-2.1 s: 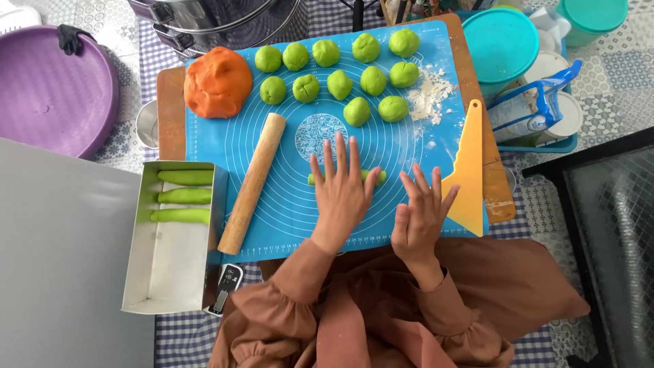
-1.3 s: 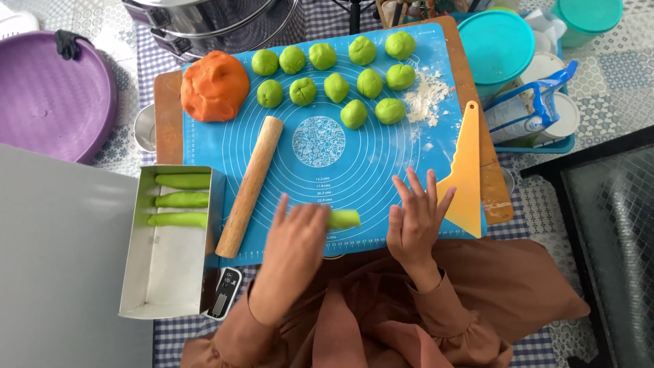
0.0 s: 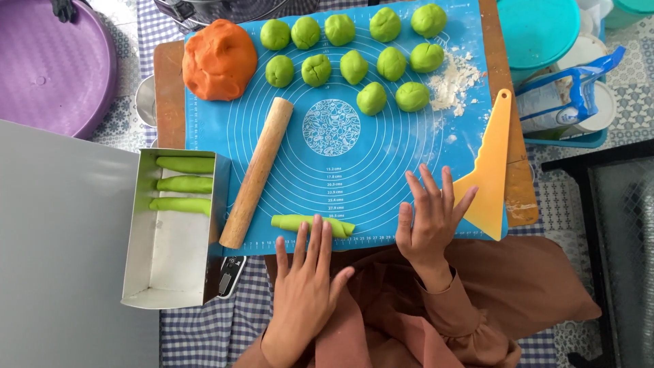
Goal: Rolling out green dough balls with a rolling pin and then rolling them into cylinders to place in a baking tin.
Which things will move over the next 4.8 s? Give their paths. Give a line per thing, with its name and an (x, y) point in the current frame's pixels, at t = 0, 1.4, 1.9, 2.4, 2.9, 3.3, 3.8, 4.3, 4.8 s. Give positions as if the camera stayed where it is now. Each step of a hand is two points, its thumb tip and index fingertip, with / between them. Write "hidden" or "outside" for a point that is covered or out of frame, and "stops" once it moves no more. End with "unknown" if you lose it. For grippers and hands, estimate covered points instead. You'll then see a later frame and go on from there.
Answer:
green dough cylinder: (313, 225) (318, 198) (322, 189) (317, 188) (318, 190) (317, 192) (319, 192) (320, 197) (325, 200)
left hand: (351, 270)/(324, 226) (359, 201)/(340, 166) (319, 199)/(312, 170) (317, 198)/(301, 169) (288, 203)/(263, 176) (285, 207)/(258, 180) (284, 204)/(275, 179) (282, 203)/(284, 191) (304, 222)/(308, 195)
right hand: (404, 202)/(408, 173) (397, 204)/(398, 179) (363, 206)/(364, 189) (354, 203)/(363, 184) (352, 199)/(358, 178) (354, 201)/(357, 185) (358, 198)/(358, 193) (358, 197)/(354, 193) (367, 211)/(359, 191)

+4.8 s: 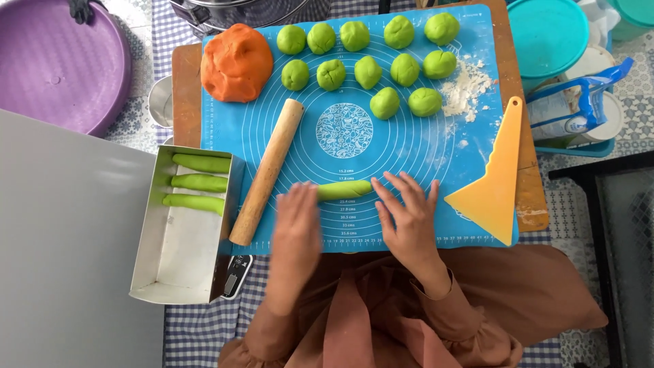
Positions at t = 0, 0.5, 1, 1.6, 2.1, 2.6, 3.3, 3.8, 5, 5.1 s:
green dough cylinder: (335, 190) (332, 150) (331, 141) (329, 159) (329, 164) (328, 166) (326, 171) (329, 174) (176, 234) (174, 237)
left hand: (315, 212)/(319, 185) (352, 137)/(332, 115) (315, 157)/(333, 133) (323, 163)/(328, 156) (303, 175)/(310, 142) (326, 185)/(322, 154) (331, 189)/(317, 158) (298, 193)/(289, 170) (164, 244)/(172, 224) (177, 245)/(180, 228)
right hand: (377, 202)/(368, 182) (381, 198)/(382, 171) (375, 201)/(379, 174) (374, 200)/(377, 175) (359, 197)/(364, 167) (332, 195)/(338, 156) (326, 201)/(332, 162) (358, 176)/(366, 161) (362, 178)/(358, 160) (365, 178)/(361, 161)

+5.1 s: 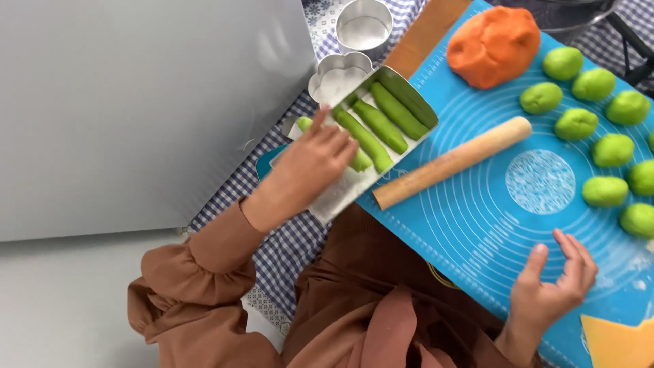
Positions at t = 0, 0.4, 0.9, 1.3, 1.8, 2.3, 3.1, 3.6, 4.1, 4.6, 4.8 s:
green dough cylinder: (335, 144) (343, 157) (343, 158) (344, 158) (345, 156) (354, 151) stops
green dough ball: (605, 191) (605, 191) (605, 191) (605, 191) (605, 191) (605, 191) (605, 191) (605, 191) (605, 191) (596, 202) (565, 222)
left hand: (328, 152)/(349, 142) (345, 163)/(353, 162) (308, 137)/(314, 133) (318, 131)/(319, 130) (341, 164)/(350, 162) (303, 140)/(303, 137) (325, 136)/(321, 107) (372, 115)/(371, 115) (404, 212)/(423, 183) (477, 255)/(486, 247) (472, 255)/(482, 245)
right hand: (540, 250)/(554, 234) (541, 245)/(554, 230) (539, 243)/(553, 228) (536, 241)/(549, 228) (535, 242)/(549, 230) (535, 247)/(547, 233) (531, 245)/(544, 232) (529, 243)/(542, 230) (523, 246)/(546, 233) (573, 203)/(641, 195) (576, 213)/(587, 213)

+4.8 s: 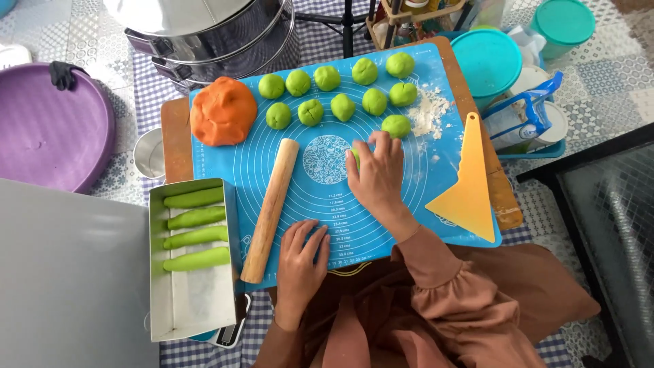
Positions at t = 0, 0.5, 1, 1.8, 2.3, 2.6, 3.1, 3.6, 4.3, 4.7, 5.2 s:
green dough ball: (360, 158) (356, 211) (347, 208) (362, 211) (347, 208) (351, 207) (355, 209) stops
wooden rolling pin: (270, 211) (270, 211) (270, 211) (270, 211) (267, 209) (280, 205) (351, 203) (352, 203) (357, 190) (359, 209) (363, 226)
left hand: (328, 239)/(325, 228) (340, 241)/(340, 216) (364, 205)/(355, 192) (365, 220)/(362, 185) (287, 206)/(265, 181) (293, 204)/(275, 177) (363, 212)/(370, 183) (341, 189)/(325, 173) (347, 172)/(341, 147) (353, 198)/(341, 164) (363, 235)/(351, 202)
right hand: (349, 153)/(355, 146) (351, 230)/(347, 195) (382, 209)/(372, 199) (373, 216)/(366, 196) (354, 222)/(326, 208) (353, 225)/(325, 205) (394, 203)/(383, 187) (357, 189)/(357, 159) (357, 171)/(360, 144) (368, 202)/(366, 169) (373, 232)/(375, 199)

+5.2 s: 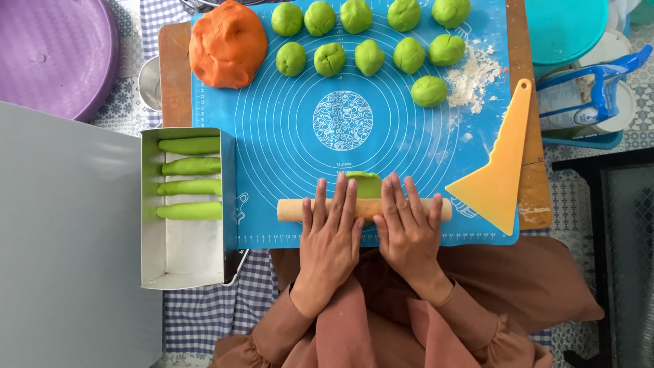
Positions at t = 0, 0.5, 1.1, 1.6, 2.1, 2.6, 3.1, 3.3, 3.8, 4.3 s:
wooden rolling pin: (364, 210) (363, 228) (367, 208) (362, 180) (364, 160) (364, 205) (363, 236) (364, 238) (299, 202) (284, 201)
left hand: (363, 219)/(355, 181) (364, 257)/(354, 217) (362, 173)/(353, 131) (360, 128)/(344, 84) (355, 95)/(343, 53) (373, 182)/(361, 138) (358, 247)/(352, 210) (354, 252)/(350, 223) (307, 242)/(284, 211) (298, 238)/(273, 210)
right hand: (375, 216)/(383, 180) (379, 237)/(380, 215) (376, 180)/(376, 144) (369, 134)/(376, 88) (375, 100)/(387, 59) (369, 180)/(385, 132) (376, 244)/(393, 206) (402, 251)/(408, 204) (360, 189)/(369, 169) (358, 204)/(363, 166)

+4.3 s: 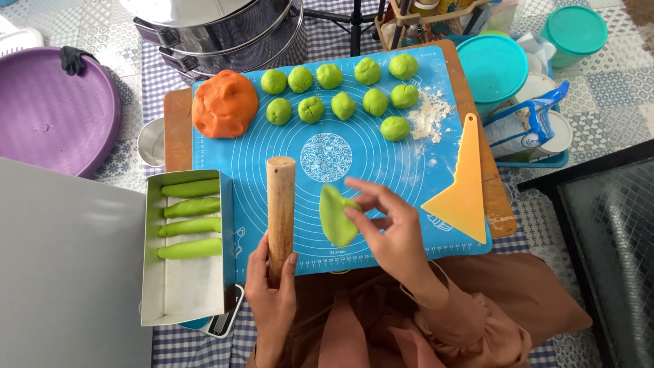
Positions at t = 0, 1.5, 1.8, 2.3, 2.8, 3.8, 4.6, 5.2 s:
green dough ball: (338, 216) (350, 201) stops
wooden rolling pin: (280, 223) (346, 206) (345, 186) (343, 172) (346, 198) (339, 207) (321, 183) (337, 195)
left hand: (295, 258)/(270, 234) (359, 207)/(343, 173) (354, 170)/(340, 136) (345, 133)/(334, 101) (351, 188)/(332, 156) (333, 214)/(316, 194) (324, 186)/(281, 158) (335, 216)/(314, 187)
right hand: (344, 216)/(346, 183) (373, 224)/(368, 197) (372, 196)/(364, 168) (362, 162)/(360, 135) (375, 209)/(364, 182) (328, 171)/(319, 140) (283, 133)/(278, 101) (320, 166)/(320, 128)

